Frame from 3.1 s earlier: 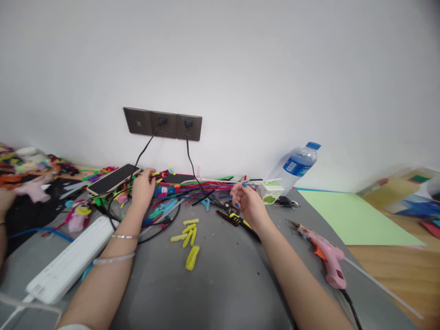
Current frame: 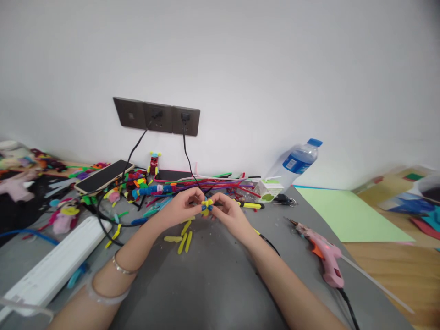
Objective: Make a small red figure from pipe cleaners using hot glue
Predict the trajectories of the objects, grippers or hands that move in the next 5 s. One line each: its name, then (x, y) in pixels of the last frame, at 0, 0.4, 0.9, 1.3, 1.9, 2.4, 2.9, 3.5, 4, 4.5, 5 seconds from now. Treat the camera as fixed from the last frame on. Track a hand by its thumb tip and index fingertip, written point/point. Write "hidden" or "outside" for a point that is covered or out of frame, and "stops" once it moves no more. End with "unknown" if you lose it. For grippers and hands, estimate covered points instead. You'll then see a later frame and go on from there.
short yellow pipe cleaner piece: (206, 204) (197, 195) (208, 201) (210, 201) (211, 198) (207, 197) (205, 196) (203, 197) (203, 197) (203, 196) (200, 191)
V-shaped pair of yellow pipe cleaner pieces: (206, 210) (218, 199) (210, 241) stops
pink hot glue gun: (324, 248) (324, 248) (324, 248) (324, 248) (324, 248) (324, 248) (324, 248) (324, 248) (337, 256) (383, 230) (260, 189)
left hand: (208, 208)/(203, 205) (201, 194)/(196, 195) (208, 211)/(208, 200) (206, 202)/(204, 201) (206, 200)/(203, 195) (205, 201)/(204, 196) (204, 200)/(203, 194) (205, 202)/(203, 195) (205, 204)/(202, 197) (205, 201)/(198, 200) (200, 194)/(191, 195)
right hand: (206, 206)/(211, 205) (219, 196)/(222, 197) (212, 200)/(213, 199) (211, 204)/(212, 199) (216, 201)/(216, 199) (216, 200)/(213, 193) (240, 192)/(238, 193) (321, 229)/(326, 240) (329, 264)/(341, 277) (336, 233)/(318, 225) (259, 195)/(243, 204)

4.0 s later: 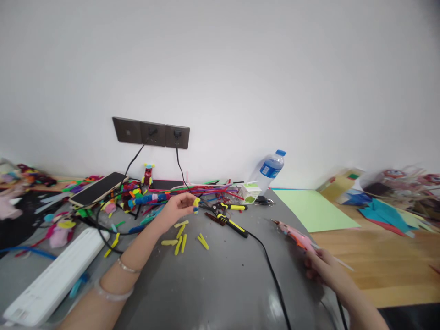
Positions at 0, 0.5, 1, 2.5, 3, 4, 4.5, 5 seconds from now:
pink hot glue gun: (302, 242) (313, 212) (240, 192) (227, 204) (227, 204) (227, 206) (227, 208) (256, 193)
left hand: (198, 207)/(195, 202) (198, 205)/(192, 205) (194, 199)/(186, 201) stops
right hand: (299, 250)/(308, 259) (293, 219)/(283, 216) (241, 197)/(229, 205) (227, 211)/(220, 221) (227, 211)/(221, 221) (226, 213)/(222, 223) (221, 218)/(224, 225) (258, 200)/(248, 212)

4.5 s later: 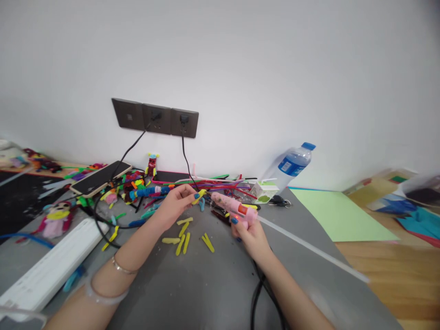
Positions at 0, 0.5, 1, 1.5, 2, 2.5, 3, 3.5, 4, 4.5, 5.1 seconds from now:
short yellow pipe cleaner piece: (200, 194) (200, 193) (202, 194) (206, 203) (204, 199) (198, 187) (195, 184) (201, 188) stops
pink hot glue gun: (237, 208) (276, 194) (340, 242) (316, 245) (308, 244) (314, 246) stops
left hand: (200, 194)/(194, 197) (199, 193)/(193, 196) (200, 195)/(195, 194) (203, 202)/(200, 198) (202, 200)/(199, 196) (197, 192)/(191, 191) (195, 190)/(186, 193) (201, 195)/(192, 196) stops
right hand: (230, 218)/(233, 227) (278, 202)/(262, 215) (339, 249)/(333, 260) (316, 255)/(315, 255) (315, 244)/(313, 239) (221, 179)/(219, 176) (198, 191)/(196, 187) (199, 191)/(199, 191) (200, 192)/(198, 192) (202, 192)/(201, 195) (202, 193)/(201, 195)

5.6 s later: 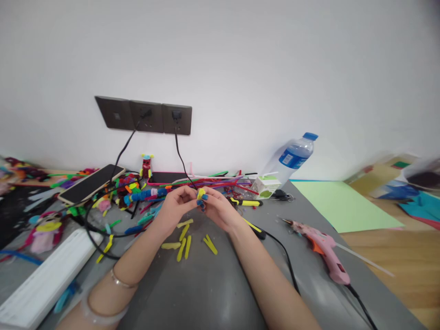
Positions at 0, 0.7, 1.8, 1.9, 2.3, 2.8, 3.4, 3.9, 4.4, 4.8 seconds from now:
left hand: (202, 200)/(194, 200) (201, 198)/(195, 196) (188, 186)/(191, 186) (191, 188)/(193, 190) (202, 200)/(200, 196) (195, 195)/(195, 194) (195, 196)/(195, 196) stops
right hand: (201, 195)/(202, 197) (200, 193)/(201, 194) (200, 194)/(201, 194) (200, 194)/(201, 194) (200, 194)/(201, 194) (199, 196)/(198, 186) (201, 194)/(202, 191) (202, 194)/(203, 192) (202, 194)/(204, 189) (201, 195)/(202, 193)

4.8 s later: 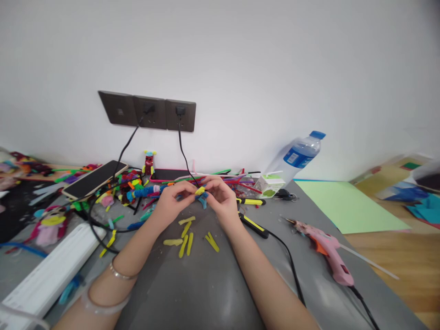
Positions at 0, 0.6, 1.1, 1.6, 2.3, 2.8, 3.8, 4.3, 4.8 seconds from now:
left hand: (198, 195)/(197, 196) (200, 196)/(201, 197) (199, 195)/(200, 196) (198, 194)/(199, 195) (199, 196)/(201, 196) (198, 197)/(201, 196) (201, 196)/(202, 190) (200, 196)/(198, 187) (198, 198)/(203, 192)

